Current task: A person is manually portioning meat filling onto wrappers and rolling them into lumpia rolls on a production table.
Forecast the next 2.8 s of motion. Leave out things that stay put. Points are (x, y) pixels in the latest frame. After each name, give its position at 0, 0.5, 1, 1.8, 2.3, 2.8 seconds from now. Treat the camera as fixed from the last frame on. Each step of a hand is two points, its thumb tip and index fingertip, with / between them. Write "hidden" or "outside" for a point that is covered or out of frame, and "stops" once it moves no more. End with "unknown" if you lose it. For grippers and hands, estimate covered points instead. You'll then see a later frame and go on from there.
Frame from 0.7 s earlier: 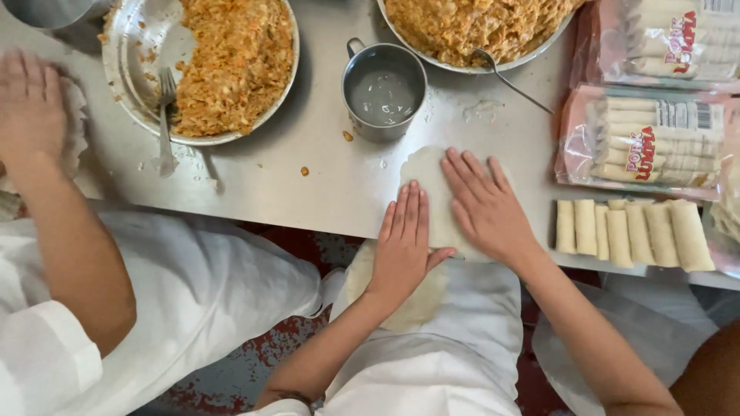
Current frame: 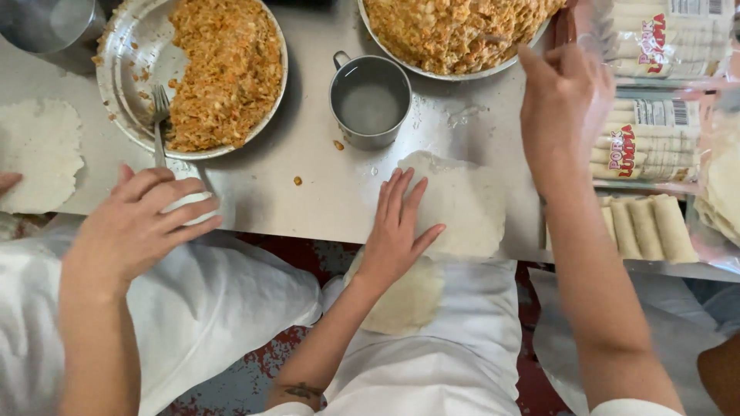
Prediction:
metal fork: (512, 44) (495, 54) (513, 113) (532, 86) (512, 81) (483, 76)
portion of orange meat filling: hidden (461, 57) (482, 113) (445, 227) stops
left hand: (447, 225)/(426, 182) (448, 227)/(427, 183) (441, 231)/(427, 189) (414, 246)/(412, 235) (411, 247)/(412, 241) (423, 257)/(428, 222)
right hand: (528, 53)/(512, 44) (511, 54)/(502, 52) (520, 125)/(515, 120) (546, 106)/(548, 97) (518, 81)/(524, 83) (493, 81)/(494, 86)

